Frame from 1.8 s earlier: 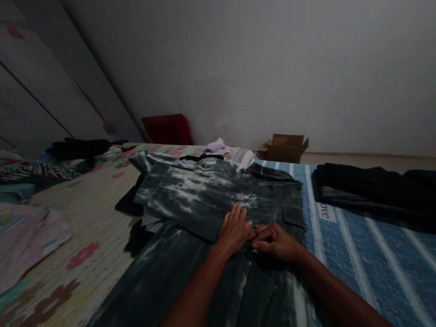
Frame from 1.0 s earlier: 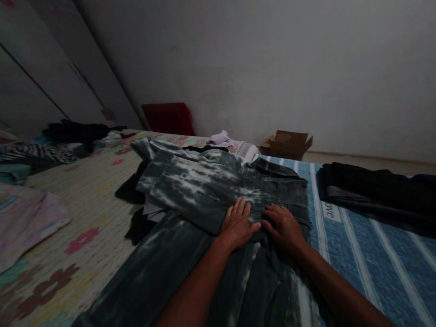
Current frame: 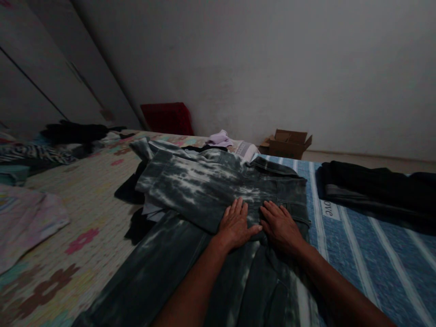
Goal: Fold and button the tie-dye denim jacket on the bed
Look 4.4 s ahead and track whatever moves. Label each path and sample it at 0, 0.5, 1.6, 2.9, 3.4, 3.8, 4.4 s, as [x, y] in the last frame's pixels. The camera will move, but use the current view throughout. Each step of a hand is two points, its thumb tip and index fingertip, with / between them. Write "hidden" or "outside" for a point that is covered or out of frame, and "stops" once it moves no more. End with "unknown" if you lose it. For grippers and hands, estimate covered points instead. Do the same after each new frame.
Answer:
left hand: [261, 227]/[246, 204] [261, 227]/[245, 204] [261, 228]/[255, 209] [241, 227]/[251, 210] [238, 220]/[250, 206] [241, 223]/[252, 210] [243, 212]/[249, 207]
right hand: [264, 221]/[259, 209] [263, 221]/[259, 209] [263, 221]/[259, 209] [253, 243]/[251, 244] [251, 242]/[246, 243] [250, 242]/[246, 242] [230, 258]/[230, 237]

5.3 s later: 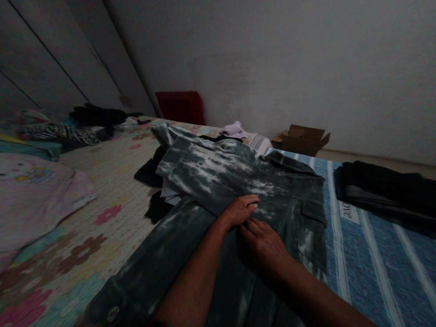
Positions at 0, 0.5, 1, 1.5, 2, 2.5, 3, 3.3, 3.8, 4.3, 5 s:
right hand: [246, 238]/[239, 232] [247, 231]/[243, 228] [246, 228]/[242, 224] [245, 226]/[241, 221] [244, 226]/[239, 220] [242, 225]/[239, 223] [241, 226]/[237, 223] [241, 232]/[237, 228] [251, 240]/[249, 240] [255, 238]/[252, 236] [276, 212]/[273, 217]

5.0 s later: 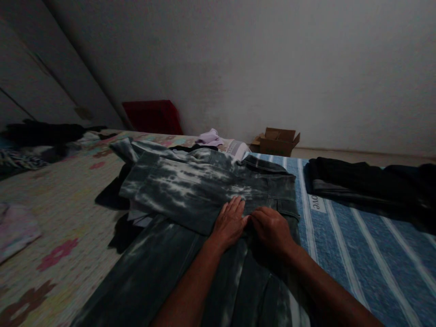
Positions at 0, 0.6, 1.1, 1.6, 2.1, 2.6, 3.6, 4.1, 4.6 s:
green tie-dye denim jacket: [208, 220] [208, 221] [207, 220] [207, 219] [207, 220] [209, 223] [209, 230] [208, 228] [208, 225]
left hand: [247, 217]/[246, 203] [250, 220]/[243, 204] [251, 220]/[244, 204] [251, 220]/[244, 204] [251, 220]/[244, 203] [251, 221]/[244, 204] [155, 172]/[145, 161] [156, 167]/[145, 160] [156, 165]/[152, 148]
right hand: [255, 217]/[253, 223] [254, 218]/[249, 214] [247, 205]/[251, 192] [242, 200]/[251, 188] [240, 197]/[248, 186] stops

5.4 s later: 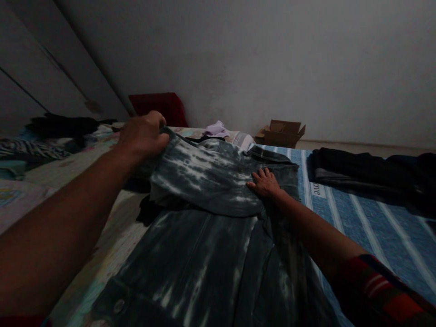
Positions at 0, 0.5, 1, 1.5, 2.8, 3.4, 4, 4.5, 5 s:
left hand: [164, 134]/[161, 124] [262, 229]/[259, 228] [258, 221]/[259, 223] [255, 220]/[258, 224] [256, 227]/[262, 226] [254, 229]/[262, 221] stops
right hand: [247, 183]/[252, 175] [247, 182]/[253, 175] [247, 181]/[253, 174] [248, 180]/[253, 177] [267, 228]/[262, 225] [255, 245]/[266, 217] [252, 252]/[262, 223] [254, 250]/[267, 226] [257, 252]/[268, 230]

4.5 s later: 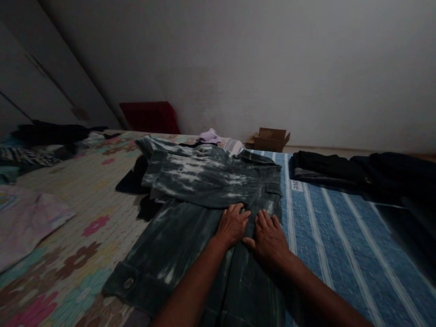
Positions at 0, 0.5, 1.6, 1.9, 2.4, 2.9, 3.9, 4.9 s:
right hand: [243, 237]/[255, 217] [246, 237]/[255, 220] [241, 244]/[250, 221] [241, 245]/[252, 225] [242, 243]/[248, 224] [241, 241]/[248, 220] [244, 241]/[256, 225] [246, 232]/[252, 217]

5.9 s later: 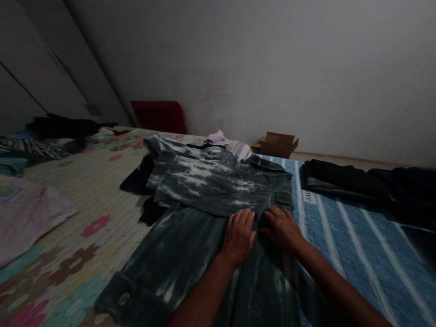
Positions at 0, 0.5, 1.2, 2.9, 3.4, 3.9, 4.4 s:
right hand: [265, 229]/[263, 213] [264, 219]/[259, 216] [244, 189]/[252, 182] [242, 189]/[250, 182] [243, 190]/[250, 181] [243, 189]/[250, 182] [252, 192]/[249, 184]

